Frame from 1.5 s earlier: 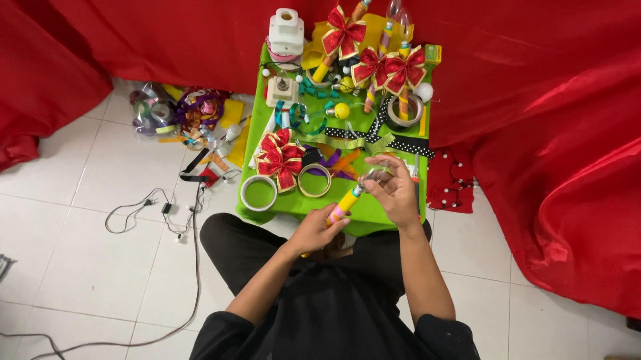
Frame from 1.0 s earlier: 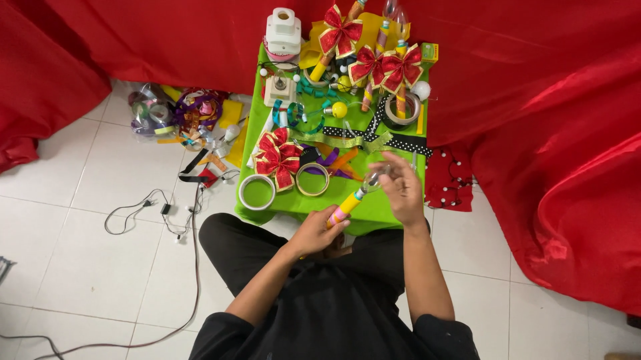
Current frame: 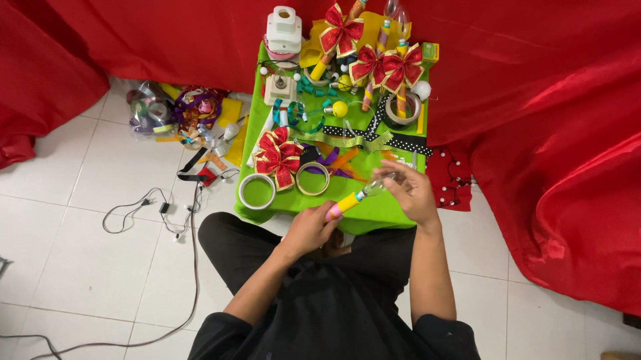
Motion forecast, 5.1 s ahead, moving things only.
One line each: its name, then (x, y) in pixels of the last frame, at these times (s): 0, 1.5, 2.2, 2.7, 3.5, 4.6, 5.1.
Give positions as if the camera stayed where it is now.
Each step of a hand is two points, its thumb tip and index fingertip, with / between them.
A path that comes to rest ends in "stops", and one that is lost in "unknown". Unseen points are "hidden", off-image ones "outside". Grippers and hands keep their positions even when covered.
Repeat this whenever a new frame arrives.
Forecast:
yellow and pink striped candle stick with clear bulb: (339, 209) (340, 209) (340, 207) (342, 206) (341, 207) (368, 85) (370, 164)
left hand: (337, 223)/(337, 211) (339, 225)/(339, 213) (339, 223)/(338, 211) (341, 222)/(340, 210) (340, 222)/(339, 210) (341, 235)/(341, 228) (307, 314)/(313, 316)
right hand: (384, 182)/(379, 164) (375, 176)/(378, 160) (383, 175)/(377, 155) (374, 176)/(382, 157) (376, 176)/(380, 154) (368, 82)/(377, 72) (371, 160)/(374, 150)

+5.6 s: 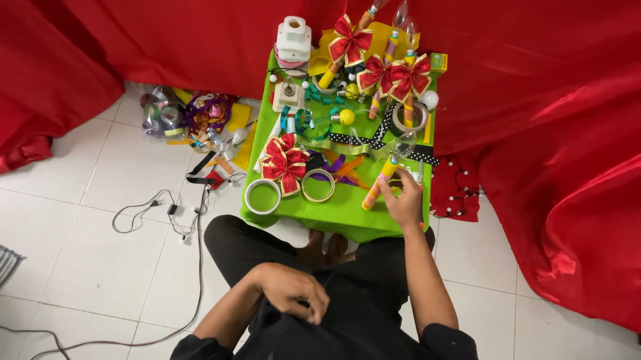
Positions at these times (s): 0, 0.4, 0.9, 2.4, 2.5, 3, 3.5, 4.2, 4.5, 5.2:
yellow and pink striped candle stick with clear bulb: (382, 181) (383, 186) (379, 202) (381, 196) stops
red bow with gold trim: (285, 169) (285, 169) (285, 160) (347, 209) (348, 210) (345, 214) (343, 214) (337, 204) (337, 206) (344, 227)
left hand: (310, 319)/(313, 324) (312, 212)/(313, 194) (303, 169)/(293, 163) (334, 210)/(332, 196) (335, 211)/(333, 198) (344, 210)/(337, 204) (342, 208)/(334, 204) (333, 199)/(324, 199) (330, 214)/(338, 213) (349, 218)/(349, 217)
right hand: (382, 181)/(388, 169) (380, 178)/(388, 168) (370, 192)/(382, 188) (360, 213)/(356, 209) (359, 211)/(355, 208) (354, 214)/(354, 210) (349, 216)/(351, 218) (351, 225)/(354, 225) (362, 221)/(363, 217) (359, 223)/(349, 213)

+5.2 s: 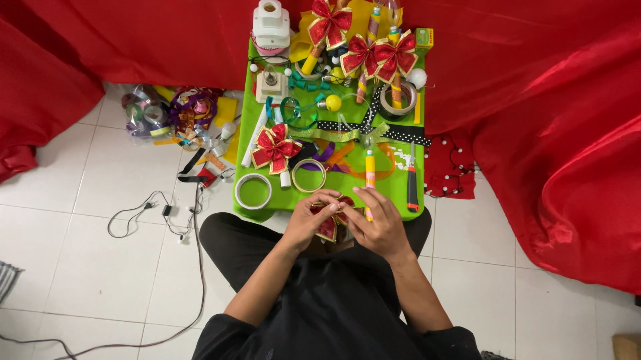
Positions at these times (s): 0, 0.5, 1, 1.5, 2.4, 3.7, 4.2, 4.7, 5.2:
red bow with gold trim: (332, 217) (333, 215) (336, 216) (338, 215) (337, 213) (319, 149) stops
roll of yellow tape: (309, 175) (309, 175) (309, 175) (309, 175) (309, 175) (309, 175) (310, 174) (334, 189) (338, 188)
left hand: (339, 207)/(340, 206) (339, 206)/(337, 208) (349, 213)/(346, 207) (346, 209)/(343, 206) (337, 211)/(339, 208) (324, 152)/(319, 139) (315, 195)/(317, 184) (331, 210)/(337, 206) (337, 210)/(343, 208)
right hand: (349, 211)/(338, 202) (349, 213)/(351, 196) (350, 207)/(350, 205) (347, 206)/(348, 203) (356, 205)/(354, 203) (369, 198)/(368, 195) (370, 197)/(369, 195) (367, 199)/(366, 189) (360, 198)/(359, 194)

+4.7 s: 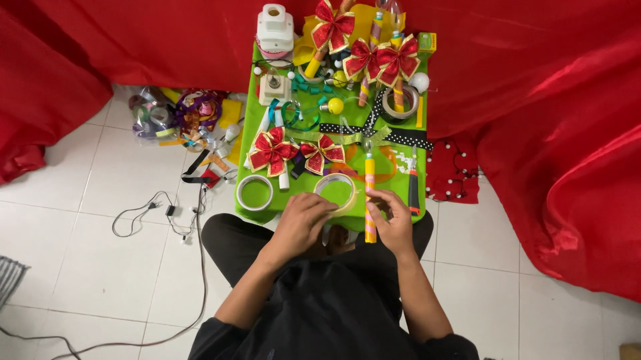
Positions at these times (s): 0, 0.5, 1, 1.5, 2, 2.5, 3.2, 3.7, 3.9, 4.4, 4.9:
roll of yellow tape: (335, 193) (338, 192) (320, 192) (320, 192) (350, 211) (349, 213) (348, 204) (346, 201) (347, 196) stops
left hand: (331, 214)/(338, 209) (337, 214)/(343, 212) (319, 210)/(326, 206) (320, 212)/(327, 206) (329, 226)/(337, 218) (325, 219)/(337, 209) (327, 210)/(328, 193) (322, 205)/(324, 193) (329, 207)/(325, 197) (331, 204)/(327, 197) (327, 201)/(326, 199)
right hand: (367, 203)/(367, 194) (361, 202)/(360, 198) (412, 161)/(412, 156) (414, 165)/(415, 162) (367, 215)/(362, 185) (362, 225)/(357, 205) (372, 203)/(363, 205) (359, 212)/(357, 204) (348, 218)/(353, 207) (344, 217)/(347, 210) (344, 216)/(346, 211)

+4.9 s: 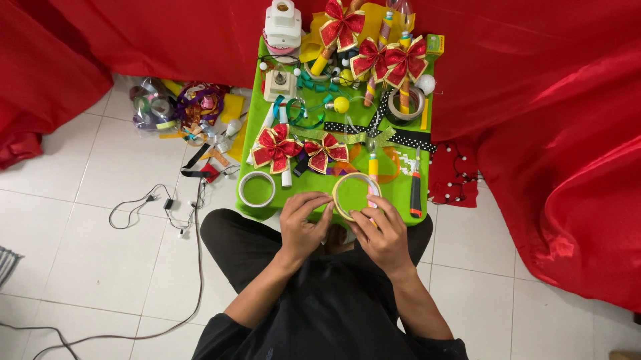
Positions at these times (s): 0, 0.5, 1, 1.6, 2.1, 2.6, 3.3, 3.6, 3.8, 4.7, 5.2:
roll of yellow tape: (357, 196) (353, 197) (359, 194) (356, 199) (356, 207) (369, 227) (344, 213) (336, 208) (338, 209) (340, 195) (338, 192)
black and orange utility knife: (416, 189) (416, 189) (416, 189) (416, 189) (416, 189) (416, 189) (414, 183) (416, 191) (417, 187) (379, 229) (365, 233)
left hand: (332, 201)/(331, 198) (327, 199)/(327, 199) (333, 202)/(330, 193) (330, 202)/(330, 201) (333, 213)/(330, 210) (342, 239)/(348, 214) (338, 232)/(336, 217) (335, 227)/(331, 213) (337, 228)/(333, 214) (339, 216)/(334, 199) (330, 210)/(335, 205)
right hand: (348, 216)/(350, 212) (343, 215)/(346, 213) (349, 214)/(354, 210) (346, 219)/(353, 212) (354, 226)/(360, 215) (381, 237)/(376, 230) (408, 189)/(420, 179) (411, 194)/(420, 178) (410, 186)/(421, 174) (373, 240)/(375, 222) (364, 242)/(359, 227)

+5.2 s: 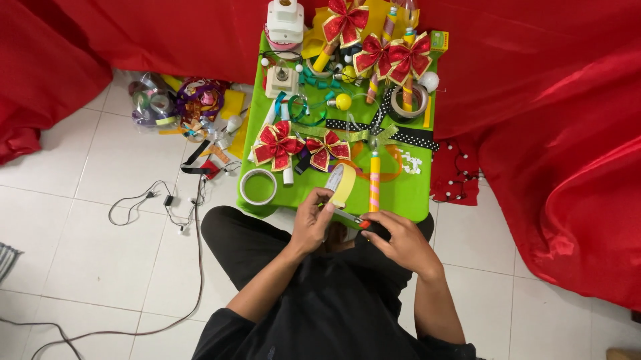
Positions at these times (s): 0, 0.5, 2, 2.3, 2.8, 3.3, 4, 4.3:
black and orange utility knife: (368, 225) (367, 220) (371, 219) (372, 219) (374, 218) (371, 218) (413, 188) (399, 184)
left hand: (333, 203)/(337, 199) (341, 208)/(342, 203) (338, 206)/(337, 203) (339, 207)/(336, 203) (338, 206)/(337, 205) (342, 210)/(340, 207) (326, 200)/(324, 191) (330, 195)/(329, 188)
right hand: (366, 235)/(362, 220) (365, 230)/(360, 214) (369, 225)/(362, 211) (370, 225)/(363, 211) (372, 224)/(365, 212) (367, 224)/(361, 211) (404, 191)/(413, 182) (393, 191)/(401, 184)

